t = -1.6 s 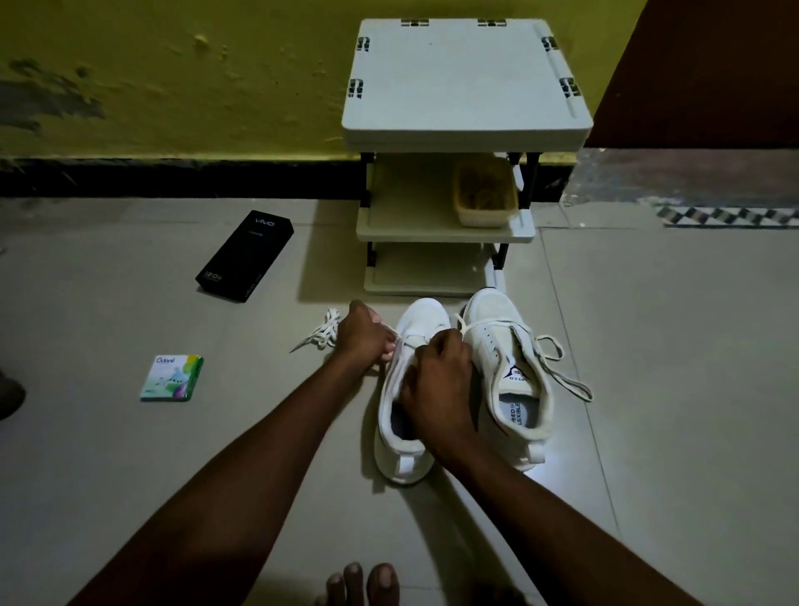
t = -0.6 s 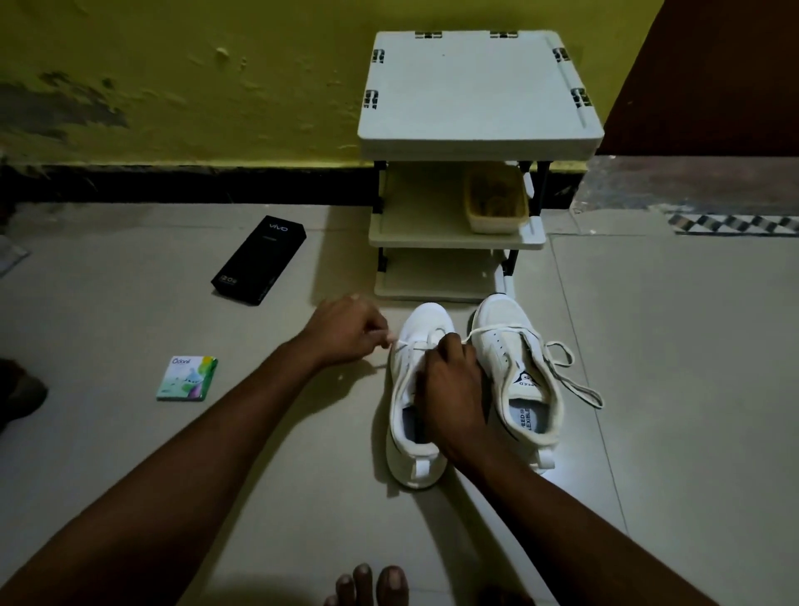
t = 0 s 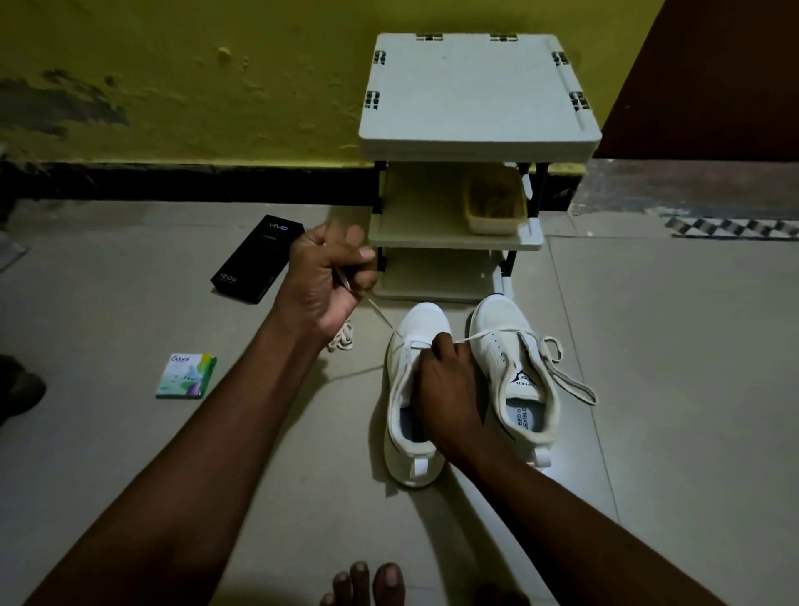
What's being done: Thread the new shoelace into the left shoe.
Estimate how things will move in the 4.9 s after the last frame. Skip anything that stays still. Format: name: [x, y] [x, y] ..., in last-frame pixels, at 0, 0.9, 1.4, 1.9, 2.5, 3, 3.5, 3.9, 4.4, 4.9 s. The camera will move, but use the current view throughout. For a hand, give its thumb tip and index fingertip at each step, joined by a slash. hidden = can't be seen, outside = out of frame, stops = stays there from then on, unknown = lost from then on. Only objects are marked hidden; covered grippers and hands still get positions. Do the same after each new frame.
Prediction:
white shoelace: [418, 344] [399, 288] [416, 237] [390, 206] [527, 125] [523, 70] [515, 54] [487, 103] [377, 350] [418, 341]
white sneaker: [409, 394] [452, 394] [452, 394] [452, 394] [452, 394] [452, 394] [452, 394] [452, 394] [452, 394] [424, 385]
left hand: [372, 262]/[329, 257] [403, 194]/[399, 206] outside/[426, 46] outside outside outside outside outside [388, 243]/[394, 244] [400, 341]/[413, 339]
right hand: [420, 409]/[429, 378] [463, 284]/[465, 291] [551, 119]/[491, 89] outside outside unknown

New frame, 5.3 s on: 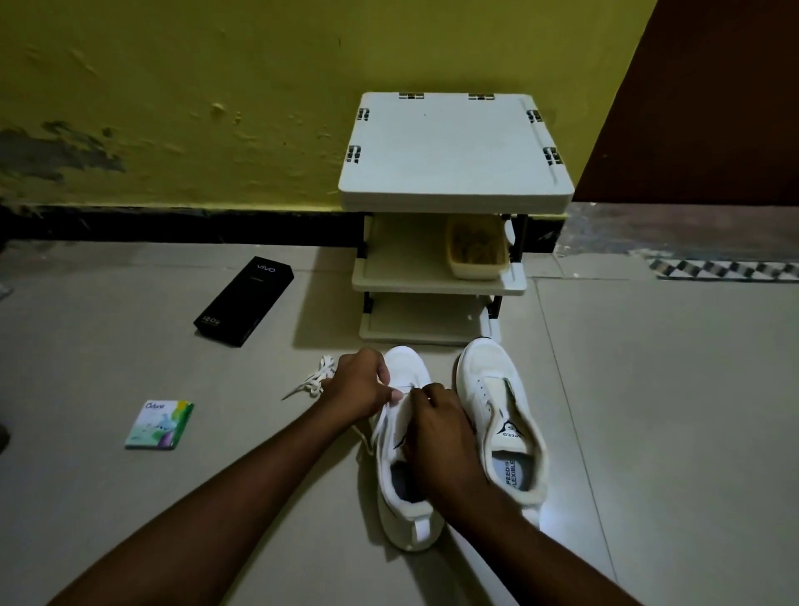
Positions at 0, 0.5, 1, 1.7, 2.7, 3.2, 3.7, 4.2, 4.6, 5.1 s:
white shoelace: [402, 391] [394, 393] [390, 389] [377, 331] [360, 103] [346, 108] [453, 238] [347, 416] [345, 451] [460, 449]
left hand: [402, 399]/[385, 382] [381, 392]/[371, 392] [370, 368]/[373, 377] [376, 245]/[388, 242] unknown
right hand: [413, 445]/[414, 413] [423, 465]/[423, 445] [414, 437]/[416, 418] [446, 249]/[441, 241] outside outside outside [417, 344]/[417, 343] [439, 392]/[429, 390] [451, 380]/[439, 373]

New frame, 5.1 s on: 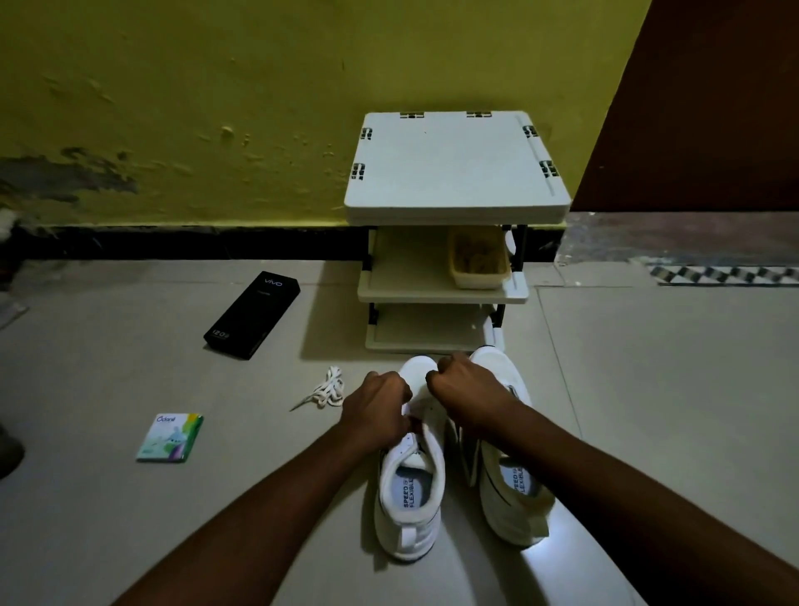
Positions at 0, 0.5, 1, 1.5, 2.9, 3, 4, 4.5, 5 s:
white shoelace: [467, 456] [456, 408] [384, 289] [388, 130] [448, 440] [389, 426] [309, 449] [303, 446] [303, 446]
left hand: [415, 410]/[408, 396] [397, 372]/[411, 368] [416, 103]/[414, 93] unknown
right hand: [457, 388]/[444, 381] [462, 361]/[439, 346] [510, 44]/[510, 51] outside [438, 216]/[438, 227] [438, 267]/[437, 278] [414, 405]/[408, 413] [407, 403]/[410, 414] [403, 404]/[410, 407]

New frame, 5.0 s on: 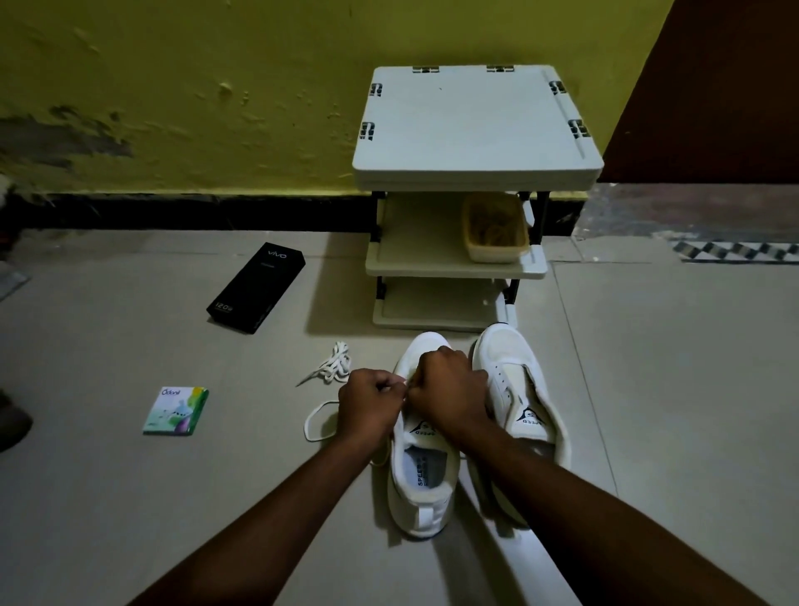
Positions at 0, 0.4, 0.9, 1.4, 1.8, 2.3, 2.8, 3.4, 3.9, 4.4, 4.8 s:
white shoelace: [310, 422] [310, 423] [307, 423] [310, 422] [399, 379] [391, 386] [394, 369] [383, 413] [384, 431] [385, 436] [347, 394]
left hand: [397, 386]/[408, 384] [399, 385]/[407, 384] [406, 387]/[409, 391] [397, 384]/[402, 387] [372, 379]/[381, 366] [389, 353]/[386, 372] [370, 320]/[377, 352] [362, 427]/[343, 432] [375, 417]/[372, 415] [387, 376]/[390, 378] [434, 386]/[444, 388]
right hand: [412, 382]/[419, 385] [409, 388]/[417, 390] [417, 392]/[418, 393] [424, 387]/[420, 380] [435, 421]/[432, 416] [434, 420]/[433, 407] [435, 417]/[436, 402] [438, 415]/[436, 400] [425, 416]/[431, 387] [438, 405]/[446, 401] [449, 394]/[453, 400]

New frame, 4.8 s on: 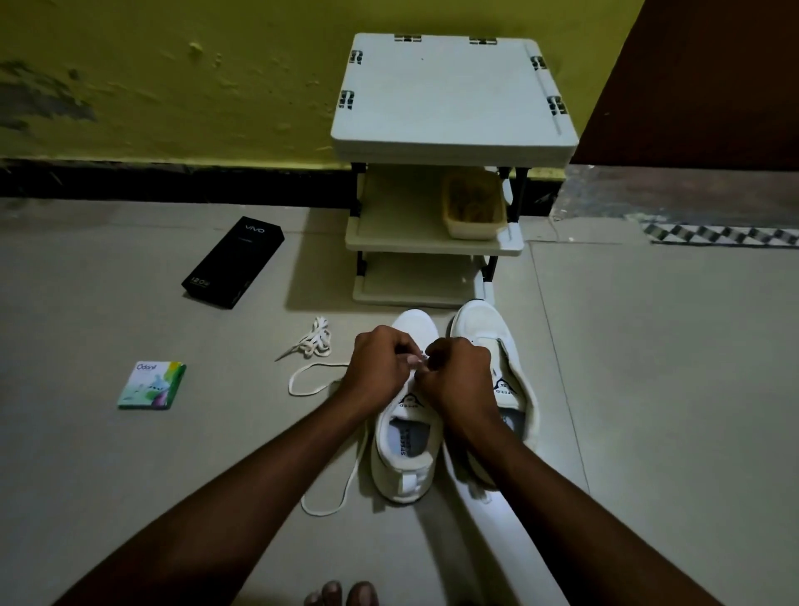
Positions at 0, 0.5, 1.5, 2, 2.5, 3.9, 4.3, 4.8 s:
white shoelace: [327, 366] [323, 366] [328, 366] [335, 365] [412, 361] [456, 303] [453, 304] [414, 307]
left hand: [412, 359]/[422, 361] [420, 364]/[417, 358] [408, 364]/[416, 354] [413, 371]/[418, 356] [413, 367]/[406, 345] [413, 370]/[412, 360] [418, 363]/[408, 351] [406, 253]/[410, 255]
right hand: [426, 366]/[430, 372] [431, 369]/[436, 352] [441, 355]/[437, 352] [446, 353]/[442, 335] [445, 353]/[444, 343] [474, 225]/[481, 245] [465, 250]/[472, 250] [487, 253]/[479, 256]

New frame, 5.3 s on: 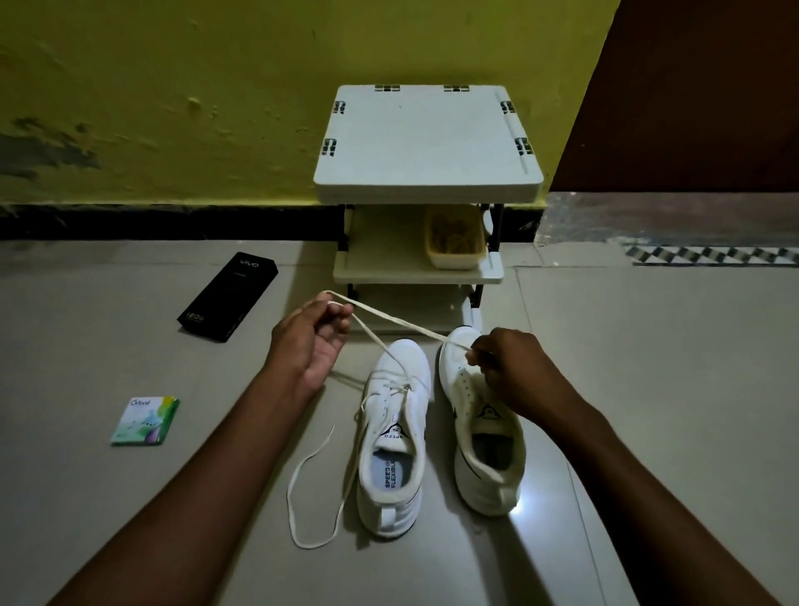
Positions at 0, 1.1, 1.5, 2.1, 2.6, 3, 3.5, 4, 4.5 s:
white shoelace: [372, 335] [381, 357] [375, 357] [373, 360] [375, 362] [379, 383] [371, 389] [344, 399] [342, 399]
left hand: [331, 304]/[333, 298] [364, 410]/[376, 401] [364, 409]/[376, 400] [364, 406]/[375, 401] [369, 402]/[373, 399] [356, 395]/[363, 394] [364, 376]/[357, 387] [302, 334]/[308, 348] [308, 330]/[310, 346]
right hand: [478, 357]/[473, 365] [397, 395]/[396, 390] [389, 393]/[391, 392] [387, 405]/[385, 400] [384, 392]/[385, 390] [394, 429]/[396, 414] [412, 426]/[399, 405] [410, 443]/[401, 404] [410, 444]/[401, 411]

